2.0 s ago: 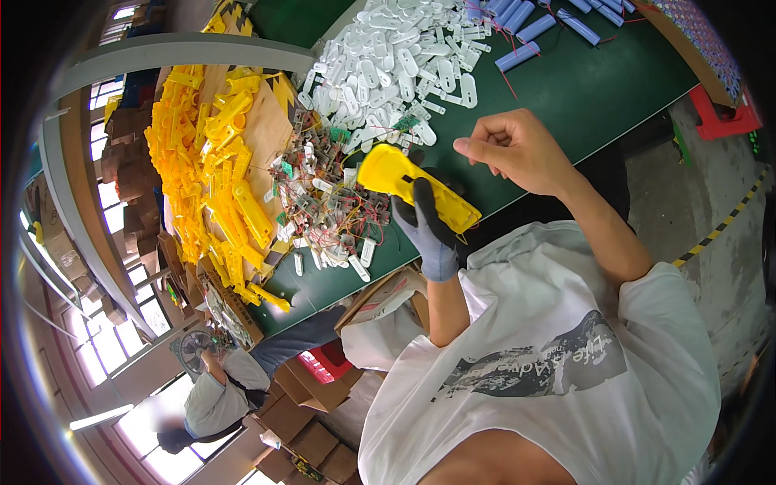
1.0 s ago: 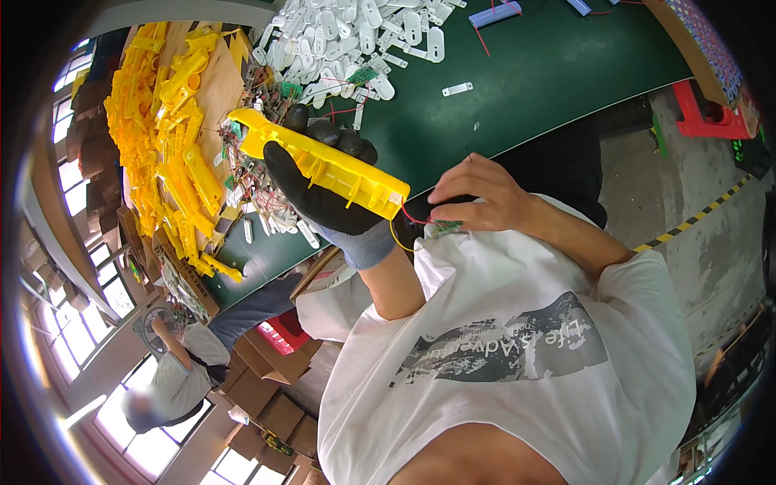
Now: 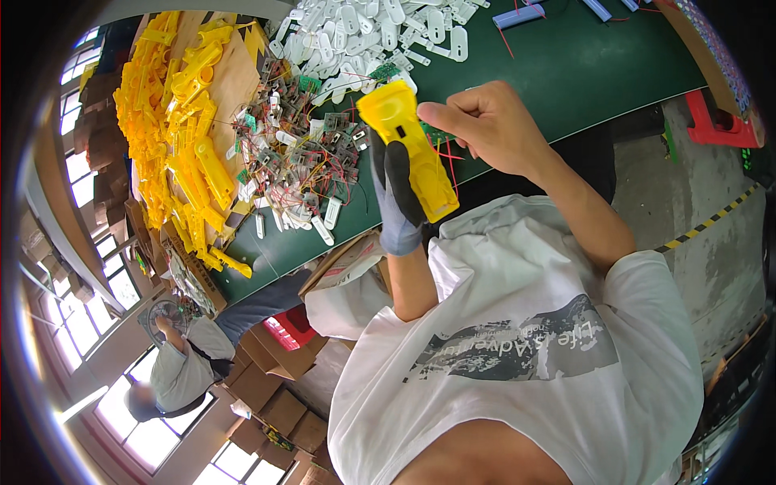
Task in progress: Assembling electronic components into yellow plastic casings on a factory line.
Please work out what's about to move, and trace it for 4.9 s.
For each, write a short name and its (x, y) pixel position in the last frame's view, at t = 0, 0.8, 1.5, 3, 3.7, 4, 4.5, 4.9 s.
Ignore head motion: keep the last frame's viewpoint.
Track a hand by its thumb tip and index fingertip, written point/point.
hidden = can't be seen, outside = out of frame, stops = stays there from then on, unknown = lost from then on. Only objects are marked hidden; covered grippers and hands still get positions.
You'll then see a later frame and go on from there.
yellow plastic casing: (412, 150) (437, 147) (438, 148) (451, 150) (452, 148) (452, 148) (452, 150) (460, 151)
green circuit board with wires: (434, 131) (434, 134) (433, 129) (442, 126) (436, 126) (437, 123) (434, 122) (455, 123)
left hand: (388, 137)/(387, 116) (414, 130)/(430, 115) (426, 137)/(427, 119) (414, 133)/(441, 118) (426, 137)/(436, 111) (415, 138)/(433, 115) (436, 136)/(438, 112) (445, 130)/(450, 112)
right hand: (424, 117)/(469, 144) (417, 124)/(456, 129) (414, 122)/(468, 132) (427, 119)/(484, 129) (424, 118)/(476, 128) (428, 107)/(474, 124) (425, 115)/(478, 127) (432, 87)/(471, 87)

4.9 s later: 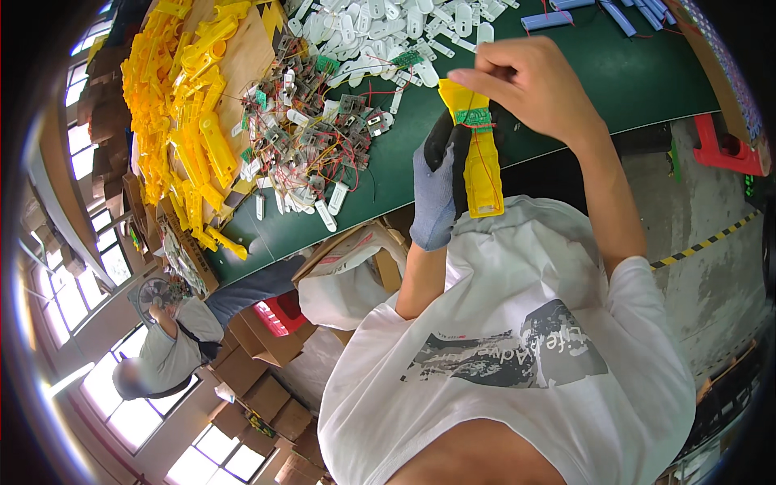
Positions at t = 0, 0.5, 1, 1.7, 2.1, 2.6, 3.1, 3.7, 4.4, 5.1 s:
yellow plastic casing: (475, 147) (472, 146) (469, 151) (463, 144) (468, 146) (465, 148) (472, 145) (435, 129) (492, 133) (491, 141)
green circuit board with wires: (473, 118) (469, 114) (466, 124) (456, 117) (457, 120) (457, 123) (462, 123) (404, 112) hidden hidden
left hand: (463, 124)/(469, 107) (458, 127)/(466, 112) (452, 129)/(463, 111) (445, 118)/(458, 116) (455, 121)/(451, 110) (456, 123)/(454, 110) (462, 123)/(458, 112) (418, 122)/(391, 97) (497, 162)/(497, 122) (475, 162)/(474, 146)
right hand: (457, 79)/(495, 84) (473, 119)/(483, 104) (443, 83)/(461, 78) (468, 114)/(486, 122) (471, 118)/(488, 125) (479, 124)/(487, 132) (481, 123)/(489, 129) (484, 170)/(488, 121) (528, 151)/(523, 117) (533, 151)/(520, 116)

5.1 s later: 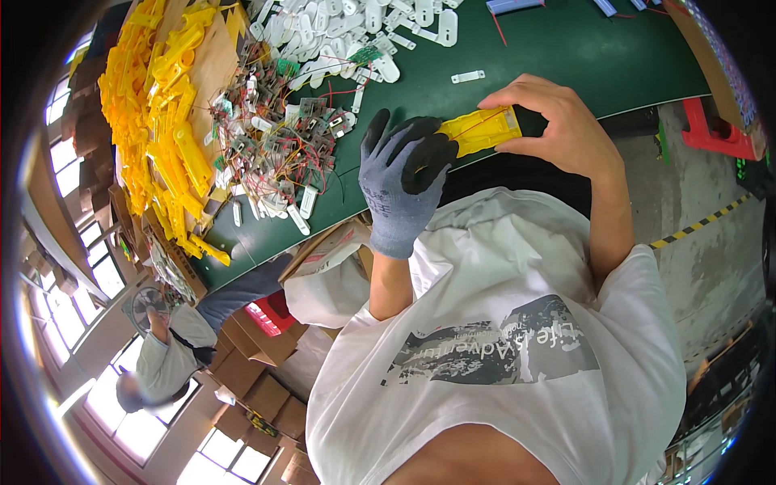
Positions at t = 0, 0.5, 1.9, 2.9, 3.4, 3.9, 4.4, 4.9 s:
yellow plastic casing: (461, 135) (441, 131) (464, 111) (455, 118) (460, 125) (450, 118) stops
small white plastic strip: (468, 76) (463, 77) (503, 97) (471, 100) (473, 99) (475, 98) hidden hidden
purple battery with wire leads: (514, 4) (514, 4) (514, 4) (514, 4) (459, 104) (510, 105) (457, 118) (462, 110)
left hand: (446, 157)/(442, 140) (424, 149)/(416, 136) (464, 133)/(447, 119) (447, 147)/(433, 127) (450, 144)/(434, 121) (443, 145)/(429, 120) (446, 148)/(432, 118) (449, 145)/(434, 106)
right hand: (508, 142)/(491, 106) (479, 72)/(495, 71) (534, 112)/(536, 101) (535, 57)/(507, 46) (492, 110)/(481, 77) (502, 135)/(501, 102) (486, 120)/(456, 112) (495, 112)/(466, 105)

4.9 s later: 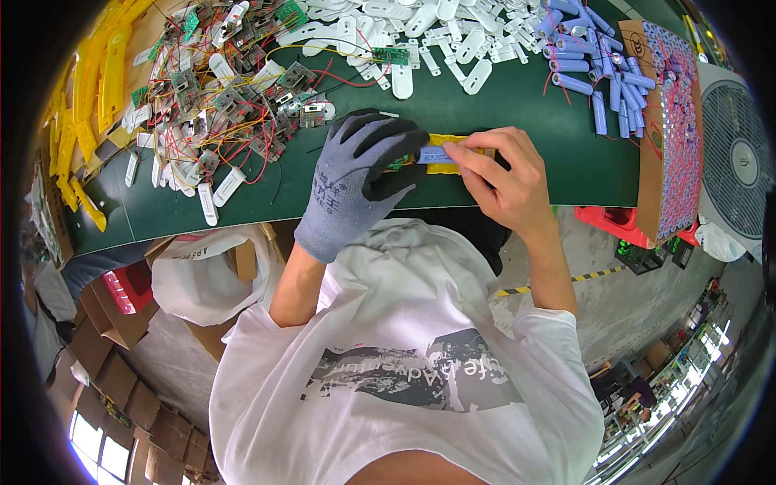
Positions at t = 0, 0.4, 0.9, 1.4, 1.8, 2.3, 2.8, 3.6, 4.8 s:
yellow plastic casing: (427, 153) (427, 153) (423, 158) (418, 156) (415, 150) (419, 154) (415, 157) (428, 159) (370, 129)
green circuit board with wires: (400, 161) (400, 161) (388, 167) (379, 167) (383, 164) (386, 164) (385, 167) (393, 172) (364, 100)
purple battery with wire leads: (446, 155) (446, 155) (449, 161) (477, 163) (445, 162) (447, 161) (445, 164) (446, 165) (375, 174)
left hand: (408, 177)/(421, 138) (404, 175)/(419, 139) (406, 170)/(413, 152) (399, 167)/(404, 149) (398, 170)/(405, 150) (400, 173)/(408, 153) (398, 173)/(407, 151) (400, 180)/(422, 151) (374, 121)/(346, 75)
right hand: (465, 164)/(451, 151) (450, 172)/(447, 154) (455, 171)/(447, 158) (464, 171)/(464, 129) (443, 173)/(449, 154) (447, 173)/(444, 156) (449, 175)/(449, 162) (482, 186)/(488, 177) (432, 185)/(429, 165)

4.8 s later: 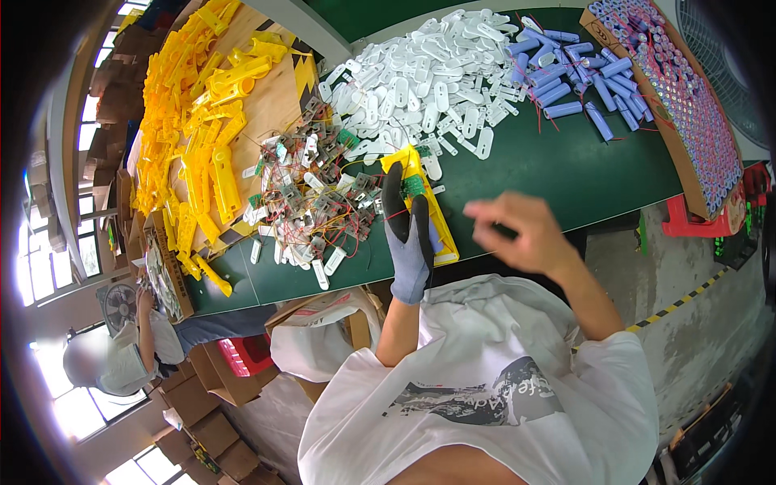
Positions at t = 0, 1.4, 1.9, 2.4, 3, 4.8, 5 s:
yellow plastic casing: (423, 206) (454, 199) (448, 204) (444, 207) (436, 209) outside outside
green circuit board with wires: (413, 187) (439, 191) (434, 193) (431, 198) (429, 202) hidden hidden
small white plastic strip: hidden (476, 195) (459, 187) (452, 191) (448, 196) hidden hidden
left hand: (423, 200)/(397, 172) (452, 192)/(443, 177) (446, 193)/(438, 177) (443, 198)/(434, 185) (439, 203)/(431, 187) outside outside
right hand: (477, 236)/(467, 221) (469, 195)/(474, 190) (456, 206)/(453, 173) (456, 211)/(448, 176) (455, 211)/(446, 180) (408, 276)/(410, 264) (410, 265)/(410, 258)

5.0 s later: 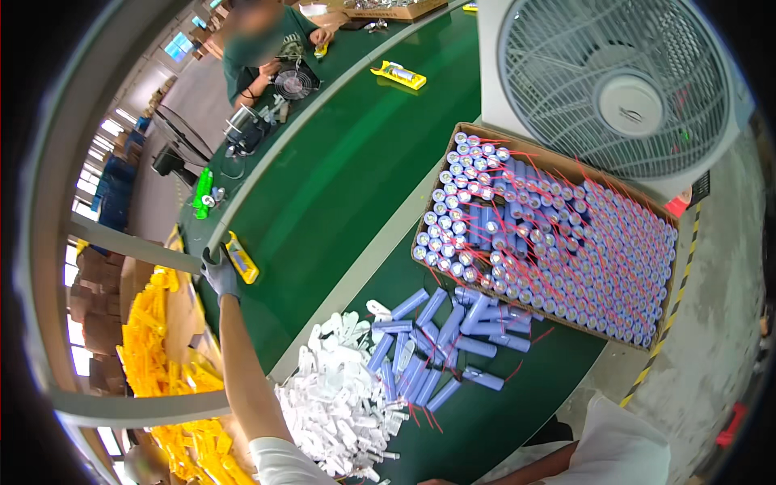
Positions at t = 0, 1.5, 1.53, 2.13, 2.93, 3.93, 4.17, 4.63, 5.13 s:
yellow plastic casing: hidden (232, 466) (232, 466) (229, 482) outside outside outside outside outside
green circuit board with wires: (355, 467) (355, 467) (355, 467) (359, 461) (385, 456) (531, 431) (512, 430) (511, 461) (494, 484)
left hand: (220, 245)/(205, 248) (248, 465)/(226, 466) (249, 464)/(227, 466) (242, 482)/(234, 480) outside/(227, 479) (387, 483)/(404, 459) outside/(399, 468) outside/(400, 469) outside/(424, 476)
right hand: outside (412, 481)/(407, 479) (411, 481)/(407, 479) (364, 453)/(356, 447) (391, 448)/(388, 433) (477, 431)/(474, 417) (461, 466)/(441, 455) (462, 471)/(455, 462) (448, 471)/(449, 460)

